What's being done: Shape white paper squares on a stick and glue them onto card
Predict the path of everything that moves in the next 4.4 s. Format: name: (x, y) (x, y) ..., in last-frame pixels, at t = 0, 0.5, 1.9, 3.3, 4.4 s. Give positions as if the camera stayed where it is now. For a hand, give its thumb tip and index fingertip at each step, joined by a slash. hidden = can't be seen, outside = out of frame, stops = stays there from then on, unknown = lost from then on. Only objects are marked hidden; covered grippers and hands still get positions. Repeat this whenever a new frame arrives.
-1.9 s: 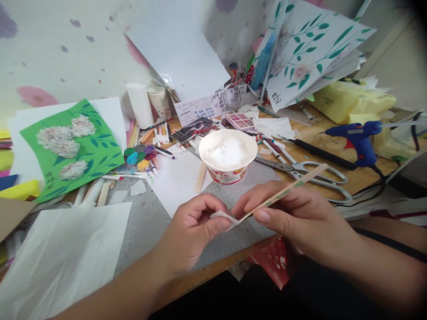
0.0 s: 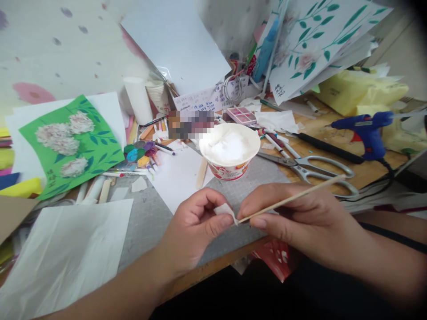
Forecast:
thin wooden stick with green print: (292, 198) (275, 199) (298, 187) (300, 201) (294, 201)
small white paper square: (225, 212) (227, 209) (248, 211) (229, 220) (225, 210)
left hand: (232, 216)/(227, 212) (236, 227)/(228, 229) (247, 229)/(244, 188) (247, 230)/(238, 233) (238, 214)/(231, 229)
right hand: (248, 219)/(243, 224) (239, 217)/(233, 227) (266, 214)/(264, 221) (252, 224)/(243, 224) (248, 221)/(243, 229)

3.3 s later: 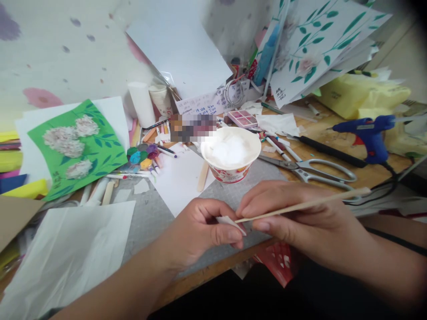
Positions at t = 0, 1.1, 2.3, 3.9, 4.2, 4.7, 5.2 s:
thin wooden stick with green print: (300, 206) (294, 206) (294, 146) hidden (260, 157) (246, 163) (246, 163)
small white paper square: (230, 223) (226, 213) (214, 187) hidden hidden hidden hidden
red and white paper bowl: (230, 155) (230, 155) (230, 155) (155, 142) (116, 161) (174, 167) (174, 167)
green card with paper flowers: (76, 147) (76, 147) (76, 147) (76, 147) (76, 147) (76, 147) (60, 141)
left hand: (248, 234)/(239, 237) (239, 218)/(232, 232) (199, 188)/(198, 200) (139, 161)/(133, 168) (101, 176)/(96, 184) (126, 177)/(133, 168) (96, 168)/(90, 162)
right hand: (253, 228)/(244, 228) (249, 225)/(244, 233) (266, 165)/(262, 171) unknown

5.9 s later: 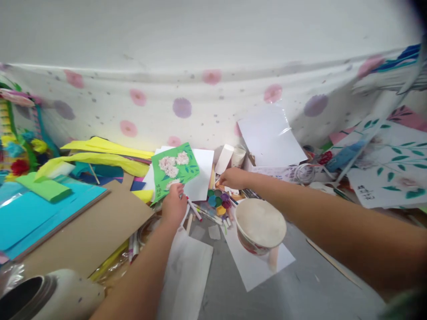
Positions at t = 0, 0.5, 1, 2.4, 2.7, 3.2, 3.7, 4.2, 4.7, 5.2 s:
green card with paper flowers: (175, 170) (172, 169) (173, 170) hidden (168, 170) stops
large white card sheet: (202, 173) (202, 173) (202, 173) hidden (197, 163) stops
right hand: (220, 188)/(219, 184) (213, 196)/(213, 193) (208, 187)/(208, 185) (203, 185)/(203, 182) (200, 177)/(201, 175) (197, 171)/(199, 170) (194, 177)/(196, 175) (204, 183)/(204, 180) (208, 189)/(207, 185) (210, 186)/(209, 183)

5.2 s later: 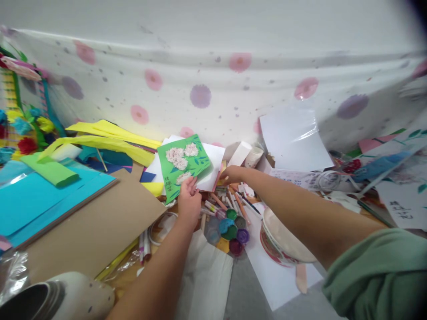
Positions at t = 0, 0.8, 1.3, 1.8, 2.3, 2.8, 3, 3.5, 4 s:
green card with paper flowers: (183, 163) (183, 164) (184, 163) (182, 162) (181, 161) (181, 162) (182, 162) (200, 174) (200, 174)
lavender notebook sheet: hidden hidden hidden (218, 186) (217, 181) (239, 153) (293, 107) outside outside
left hand: (197, 181)/(194, 176) (197, 181)/(195, 176) (198, 182)/(194, 176) (201, 191)/(193, 172) (197, 191)/(191, 172) (190, 178)/(191, 173) (196, 180)/(196, 177) (250, 179)/(245, 173) unknown

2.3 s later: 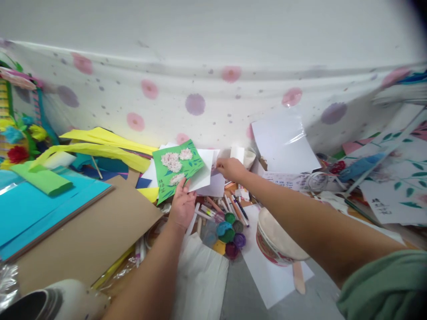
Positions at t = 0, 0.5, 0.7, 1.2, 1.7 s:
green card with paper flowers: (177, 167) (177, 168) (178, 168) (195, 178) (195, 178)
lavender notebook sheet: (213, 185) (232, 158) (277, 117) outside outside
left hand: (193, 195)/(187, 177) (186, 183)/(187, 178) (192, 185)/(192, 182) (243, 182)/(238, 176) unknown
right hand: (217, 171)/(217, 166) (256, 108)/(254, 108) (413, 17)/(423, 4) unknown

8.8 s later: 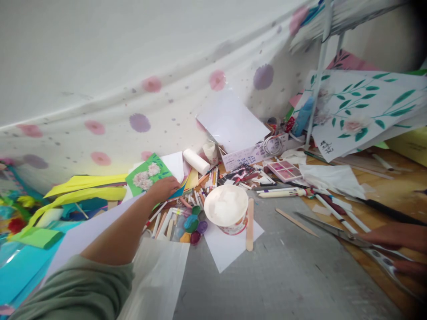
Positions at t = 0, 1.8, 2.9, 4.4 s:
red and white paper bowl: (227, 209) (227, 209) (228, 212) (224, 195)
green card with paper flowers: (148, 175) (131, 217) stops
large white card sheet: (173, 165) hidden outside outside

